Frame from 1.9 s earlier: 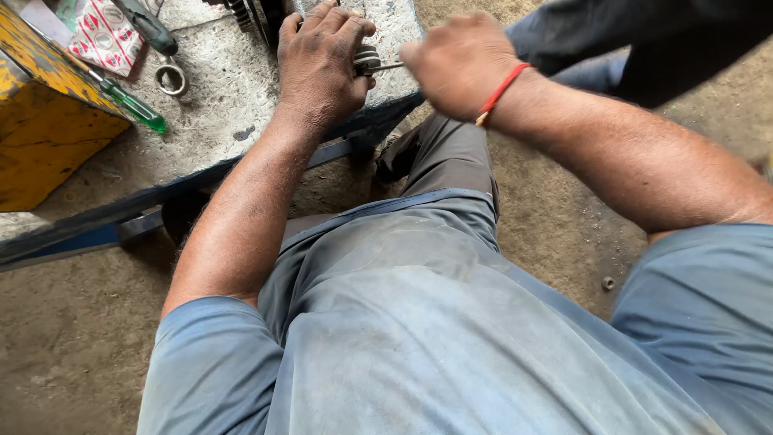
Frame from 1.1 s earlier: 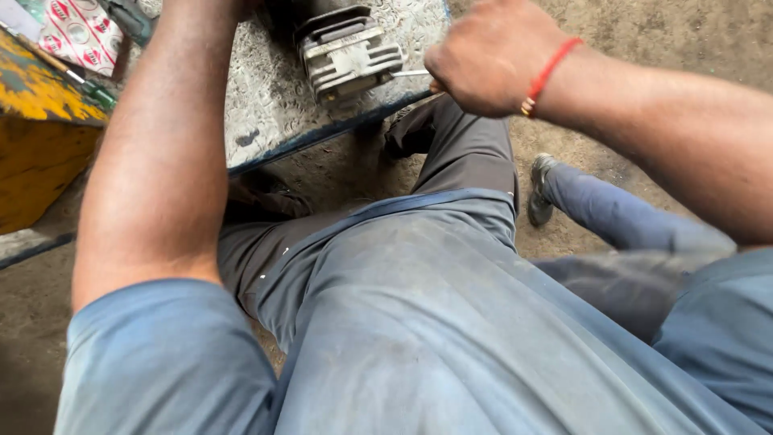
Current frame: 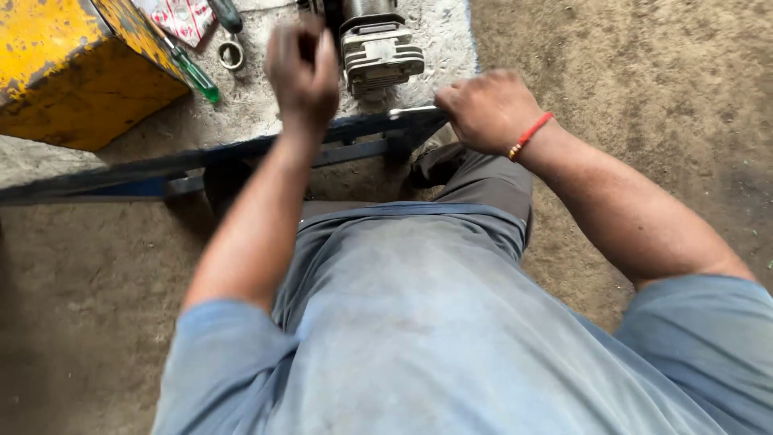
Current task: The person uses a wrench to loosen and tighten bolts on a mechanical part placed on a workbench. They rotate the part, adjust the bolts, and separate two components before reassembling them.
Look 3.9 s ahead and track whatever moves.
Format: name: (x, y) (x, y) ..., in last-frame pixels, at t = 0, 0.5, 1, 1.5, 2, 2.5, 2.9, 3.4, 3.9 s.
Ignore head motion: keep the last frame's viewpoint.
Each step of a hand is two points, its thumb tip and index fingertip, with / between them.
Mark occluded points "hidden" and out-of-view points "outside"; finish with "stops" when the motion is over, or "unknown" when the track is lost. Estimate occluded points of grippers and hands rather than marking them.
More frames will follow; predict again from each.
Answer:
silver combination wrench: (425, 110) (396, 85) (398, 96) (415, 78) (361, 115) (374, 92) (375, 115) (412, 98) (448, 82)
left hand: (317, 38)/(317, 42) (352, 79)/(346, 87) (362, 66)/(351, 74) (360, 73)/(356, 70) (365, 77)/(358, 75) (364, 60)/(357, 56) (356, 92)/(353, 82) (376, 97)/(367, 87) (380, 96)/(369, 87)
right hand: (454, 106)/(458, 107) (409, 107)/(409, 99) (408, 111)/(404, 110) (408, 94)/(410, 96) (360, 124)/(358, 118) (341, 97)/(320, 107) (382, 91)/(375, 115) (410, 104)/(416, 49) (446, 100)/(456, 106)

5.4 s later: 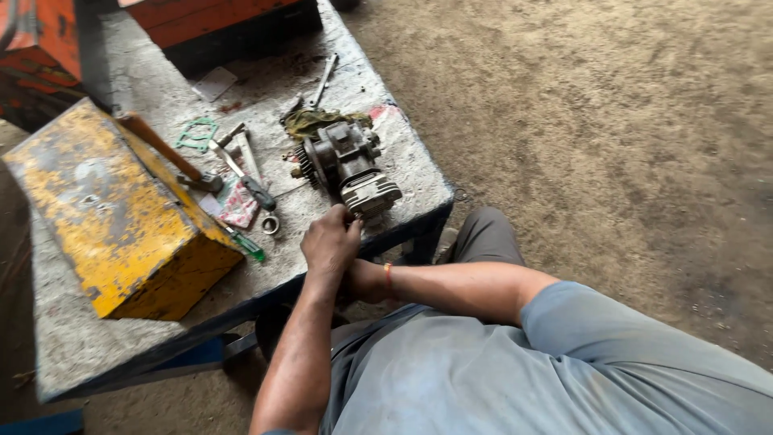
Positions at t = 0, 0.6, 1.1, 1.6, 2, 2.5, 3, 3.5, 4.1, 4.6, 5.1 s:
metal compressor with finned head and gear: (347, 163) (347, 163) (347, 163) (347, 163) (347, 163) (347, 163) (347, 163) (347, 163) (347, 163) (325, 164) (327, 160)
silver combination wrench: hidden (369, 266) (374, 228) (361, 218) (375, 212) (383, 236) (377, 232) (370, 227) hidden hidden hidden
left hand: (360, 222)/(349, 219) (352, 232)/(345, 234) (351, 236)/(350, 236) (346, 234)/(344, 239) (348, 233)/(347, 236) (346, 228)/(344, 232) (345, 222)/(338, 222) (338, 236)/(339, 236) (342, 232)/(328, 230) (352, 229)/(336, 176) (364, 213)/(343, 164)
right hand: (322, 279)/(317, 285) (376, 290)/(370, 276) (389, 228)/(387, 226) (367, 214)/(376, 215) (385, 228)/(388, 203) (402, 245)/(404, 244) (337, 294)/(338, 288) (391, 233)/(388, 228) (322, 227)/(329, 225) (344, 221)/(349, 213) (358, 193)/(373, 188)

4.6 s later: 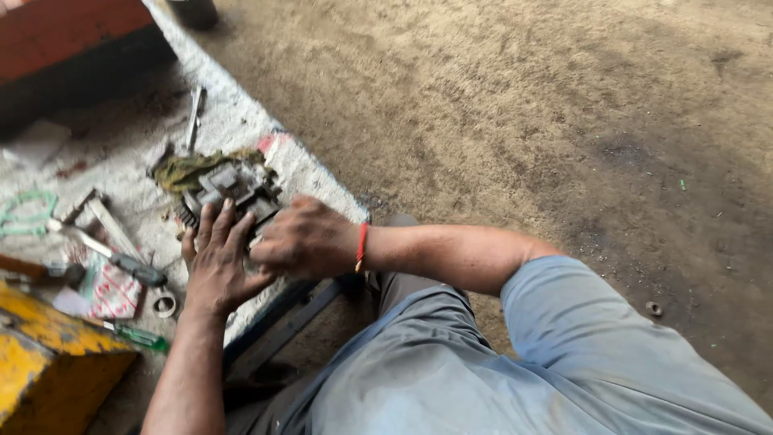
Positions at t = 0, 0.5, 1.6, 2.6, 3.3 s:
metal compressor with finned head and gear: (236, 203) (228, 202) (230, 201) (232, 178) (222, 199)
left hand: (284, 265)/(251, 211) (293, 244)/(256, 195) (262, 219)/(251, 199) (271, 240)/(242, 214) (282, 260)/(246, 224)
right hand: (274, 264)/(277, 254) (282, 228)/(299, 218) (225, 333)/(229, 318) (233, 270)/(230, 261) (277, 255)/(281, 252)

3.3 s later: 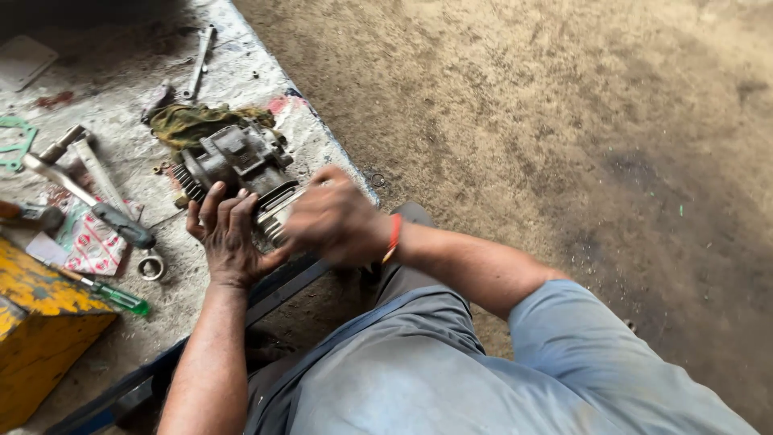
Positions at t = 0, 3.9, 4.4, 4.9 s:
metal compressor with finned head and gear: (244, 172) (281, 174) (289, 195) (312, 196)
silver combination wrench: hidden (373, 197) (391, 178) (386, 200)
left hand: (290, 240)/(255, 197) (302, 158)/(288, 149) (292, 160)/(274, 167) (349, 226)/(310, 144)
right hand: (296, 241)/(301, 238) (373, 201)/(381, 196) (395, 180)/(406, 182) (389, 211)/(388, 223)

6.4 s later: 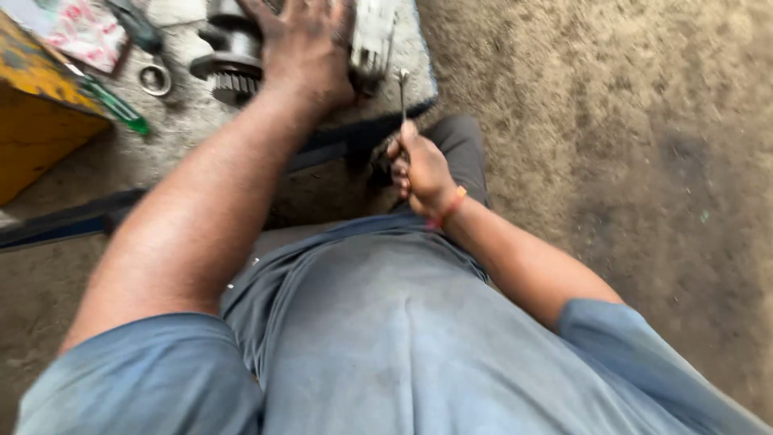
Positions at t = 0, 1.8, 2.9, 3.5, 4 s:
metal compressor with finned head and gear: (290, 42) hidden (320, 29) (295, 46) (196, 27)
silver combination wrench: (403, 111) (321, 176) (436, 139) (434, 140) (341, 31)
right hand: (403, 123)/(392, 151) (357, 146)/(357, 179) (432, 145)/(419, 164) (432, 149)/(416, 167) (373, 48)/(358, 66)

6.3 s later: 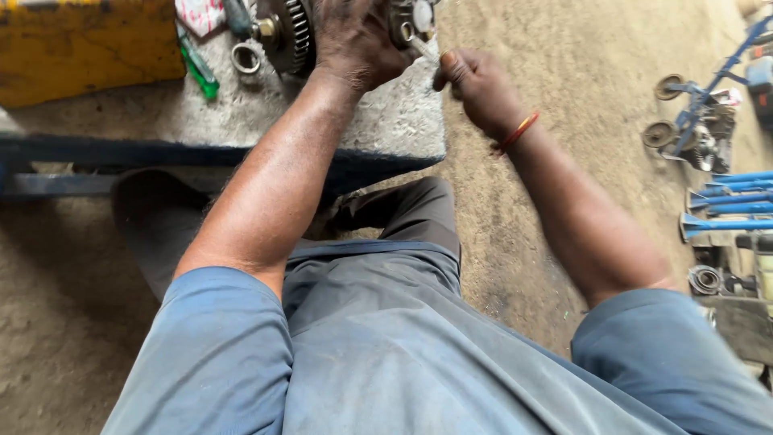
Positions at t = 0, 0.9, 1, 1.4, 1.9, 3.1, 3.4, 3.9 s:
metal compressor with finned head and gear: (350, 24) (390, 32) (388, 28) (390, 32) (377, 37) (386, 48) (398, 43) (398, 47)
silver combination wrench: (432, 58) (444, 31) (438, 28) (446, 37) (491, 55) (480, 99) (477, 37) (492, 51)
left hand: (420, 42)/outside (400, 65)/outside (399, 68)/outside (402, 59)/outside (412, 9)/outside (413, 26)/outside (416, 27)/outside (417, 35)/outside
right hand: (440, 68)/(434, 86) (457, 26)/(453, 48) (450, 19)/(447, 40) (462, 39)/(461, 40) (513, 64)/(504, 56) (491, 87)/(467, 100) (517, 25)/(501, 27) (527, 40)/(510, 32)

